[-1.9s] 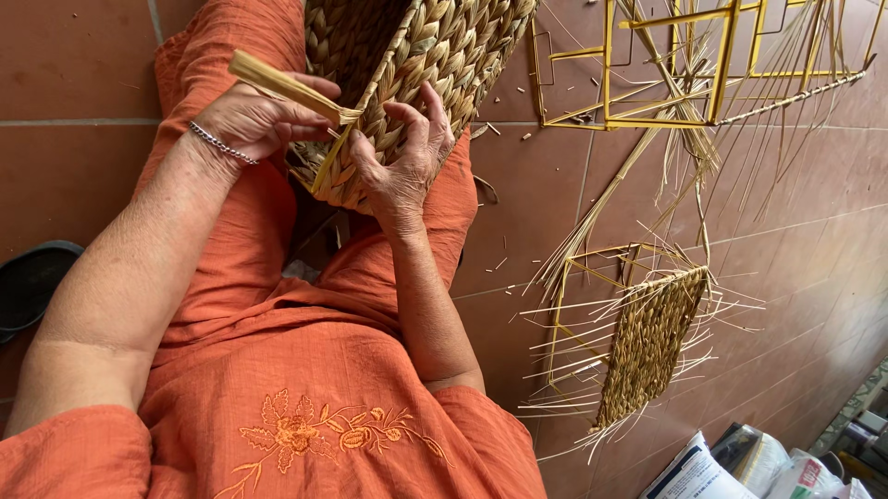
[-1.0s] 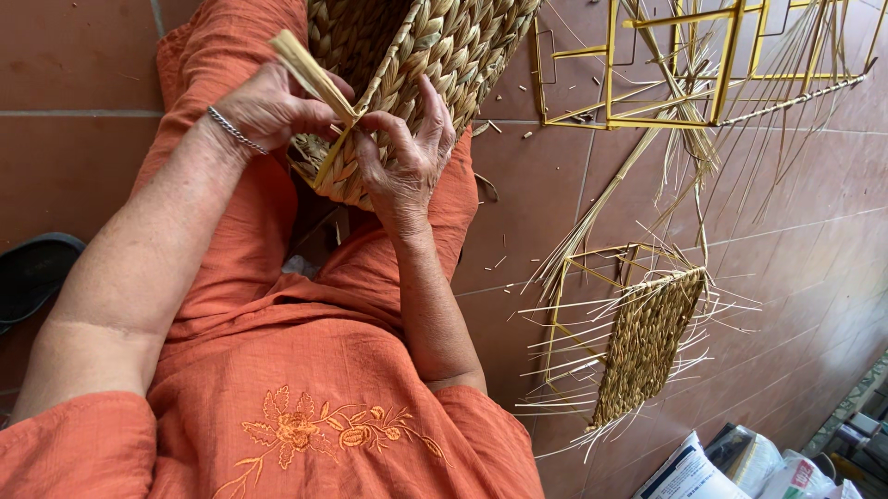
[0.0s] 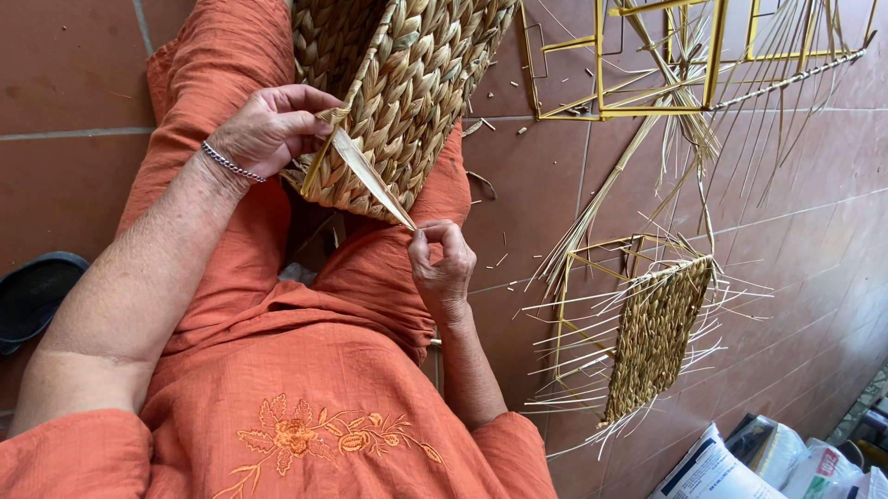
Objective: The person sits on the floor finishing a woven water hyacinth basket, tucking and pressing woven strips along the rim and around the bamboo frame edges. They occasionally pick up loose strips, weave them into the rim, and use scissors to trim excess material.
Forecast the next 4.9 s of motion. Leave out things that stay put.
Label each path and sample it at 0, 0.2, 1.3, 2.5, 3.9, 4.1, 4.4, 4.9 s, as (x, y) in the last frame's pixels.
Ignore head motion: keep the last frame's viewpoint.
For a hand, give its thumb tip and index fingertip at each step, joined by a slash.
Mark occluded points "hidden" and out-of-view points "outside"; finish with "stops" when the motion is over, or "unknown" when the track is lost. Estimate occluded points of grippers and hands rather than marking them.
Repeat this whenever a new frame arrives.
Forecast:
woven water hyacinth basket: (386, 86) (390, 89) (414, 110) (403, 113) (385, 96) (385, 95) (383, 91) (387, 103)
flat dried water hyacinth strip: (372, 177) (384, 187) (373, 195) (270, 107) (279, 106) (277, 107) (279, 106) (364, 218)
left hand: (323, 122)/(336, 107) (324, 126)/(335, 105) (364, 138)/(346, 114) (200, 82)/(195, 62) (309, 157)/(312, 133) (311, 156)/(316, 133) (291, 132)/(303, 132) (304, 157)/(313, 136)
right hand: (421, 229)/(426, 236) (441, 247)/(446, 254) (384, 239)/(384, 258) (347, 167)/(380, 176) (326, 176)/(331, 166) (318, 175)/(328, 163) (321, 175)/(326, 169) (423, 269)/(429, 275)

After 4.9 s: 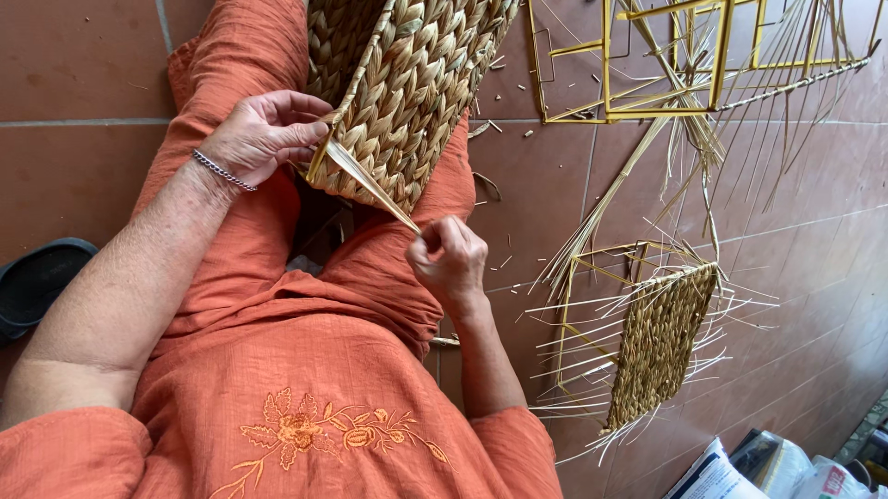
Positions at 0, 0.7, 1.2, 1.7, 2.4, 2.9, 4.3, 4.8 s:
woven water hyacinth basket: (395, 80) (406, 92) (407, 101) (401, 116) (398, 112) (384, 120) (387, 111) (401, 131)
flat dried water hyacinth strip: (372, 187) (359, 201) (367, 218) (325, 245) (283, 112) (302, 111) (358, 196) (358, 193)
left hand: (318, 128)/(327, 111) (339, 150)/(332, 130) (342, 152)/(332, 157) (337, 188)/(318, 172) (250, 76)/(232, 78) (266, 85)/(274, 88) (309, 132)/(324, 130) (341, 159)/(334, 152)
right hand: (426, 238)/(431, 243) (358, 216)/(371, 223) (365, 229)/(372, 248) (332, 262)/(338, 285) (339, 159)/(369, 159) (345, 155)/(373, 158) (400, 251)/(398, 251) (358, 221)/(369, 236)

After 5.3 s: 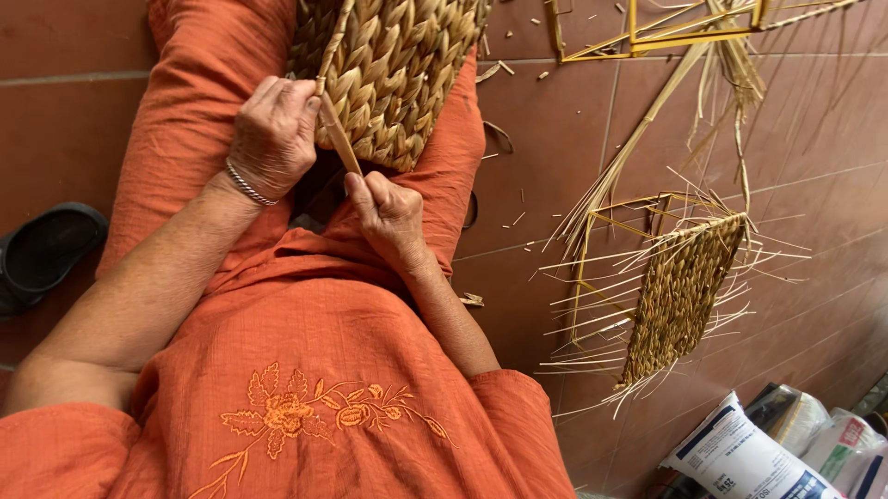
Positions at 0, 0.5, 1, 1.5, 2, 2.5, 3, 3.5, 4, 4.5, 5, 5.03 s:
woven water hyacinth basket: (382, 67) (384, 82) (406, 85) (421, 101) (517, 117) (446, 87) (466, 65) (447, 55) (436, 44) (426, 47) stops
flat dried water hyacinth strip: (343, 141) (325, 173) (357, 179) (368, 194) (491, 177) (562, 185) (587, 163) (423, 17) (405, 44) (437, 81) (438, 71) (437, 69)
left hand: (315, 99)/(310, 88) (325, 82)/(320, 80) (348, 70)/(345, 73) (371, 73)/(363, 91) (518, 30)/(492, 68) (519, 102)/(526, 84) (518, 157)/(546, 74) (453, 16)/outside (365, 28)/outside (442, 108)/(439, 71) (446, 112)/(447, 83) (446, 112)/(447, 83)
right hand: (351, 179)/(365, 201) (333, 230)/(362, 243) (496, 190)/(491, 197) (476, 217)/(499, 201) (543, 180)/(547, 157) (500, 152)/(522, 122) (551, 147)/(557, 140) (510, 102)/(521, 74) (471, 115)/(494, 79) (472, 126)/(490, 114) (478, 136)/(488, 113) (477, 136)/(488, 113)

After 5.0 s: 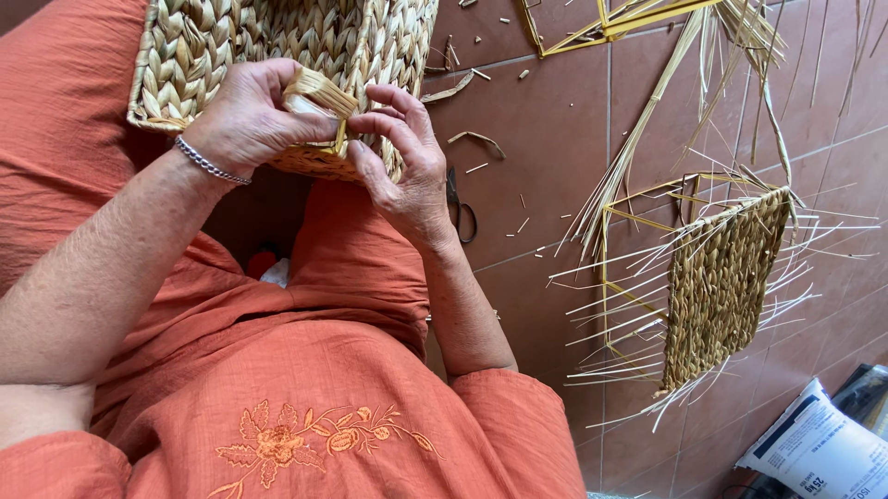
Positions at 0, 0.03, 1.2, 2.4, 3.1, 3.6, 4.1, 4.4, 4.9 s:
woven water hyacinth basket: (282, 69) (281, 71) (278, 93) (270, 104) (241, 90) (249, 95) (275, 97) (271, 97) (255, 94)
flat dried water hyacinth strip: (316, 90) (316, 88) (321, 114) (354, 210) (341, 194) (224, 105) (266, 127) (283, 116) (293, 133)
left hand: (334, 127)/(331, 100) (334, 127)/(332, 100) (327, 146)/(332, 116) (330, 157)/(312, 168) (329, 186)/(306, 166) (230, 103)/(193, 51) (213, 125)/(201, 116) (252, 99)/(263, 92) (299, 155)/(312, 136)
right hand: (353, 146)/(355, 124) (352, 147)/(354, 124) (373, 156)/(374, 155) (357, 219)/(373, 245) (355, 216)/(357, 239) (321, 140)/(302, 113) (334, 154)/(350, 104) (332, 151)/(352, 120) (333, 154)/(354, 144)

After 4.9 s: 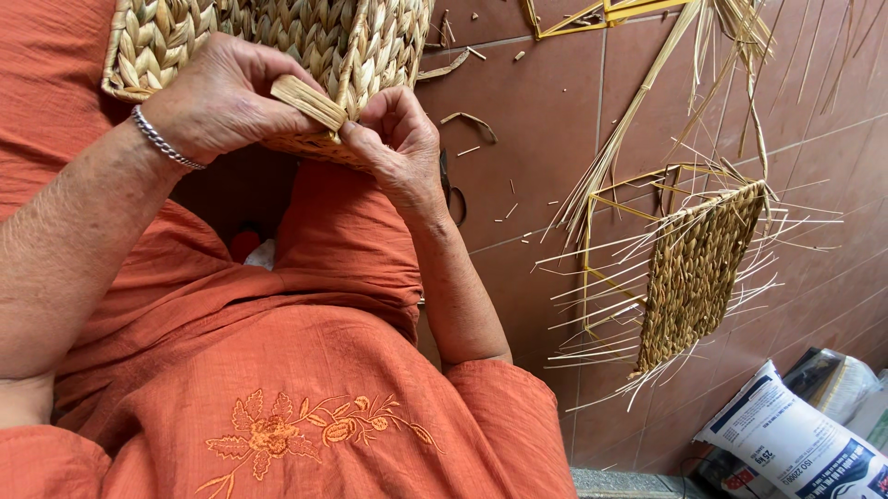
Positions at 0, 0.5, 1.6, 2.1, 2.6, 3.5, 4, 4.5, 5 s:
woven water hyacinth basket: (271, 58) (261, 62) (281, 74) hidden hidden (300, 147) (306, 130) (309, 131) (304, 137)
flat dried water hyacinth strip: (308, 101) (305, 101) (377, 171) (361, 210) (345, 249) (337, 274) (389, 266) (409, 250) (311, 202)
left hand: (314, 124)/(327, 105) (307, 122)/(321, 94) (343, 143)/(332, 122) unknown
right hand: (348, 125)/(368, 115) (347, 131)/(353, 118) (413, 190)/(416, 170) unknown

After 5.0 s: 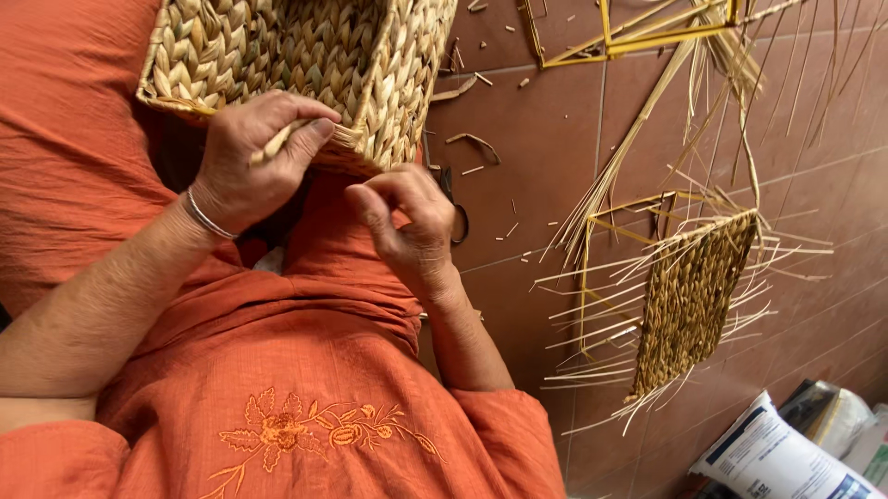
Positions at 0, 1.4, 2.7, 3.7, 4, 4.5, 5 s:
woven water hyacinth basket: (294, 69) (323, 66) (324, 77) (345, 79) (337, 78) (339, 72) (344, 57)
flat dried water hyacinth strip: (298, 133) (457, 53) (465, 41) (488, 124) (482, 131) (478, 113) (463, 24)
left hand: (336, 121)/(334, 115) (419, 61)/(417, 43) (454, 68)/(462, 49) (465, 101)/(465, 94) (452, 91)/(456, 81) (462, 89)/(449, 87) (464, 20)/(468, 13)
right hand: (352, 193)/(369, 187) (470, 85)/(487, 56) (472, 91)/(499, 80) (498, 165)/(504, 174) (512, 153)/(493, 153) (481, 133)/(472, 157) (503, 91)/(501, 83)

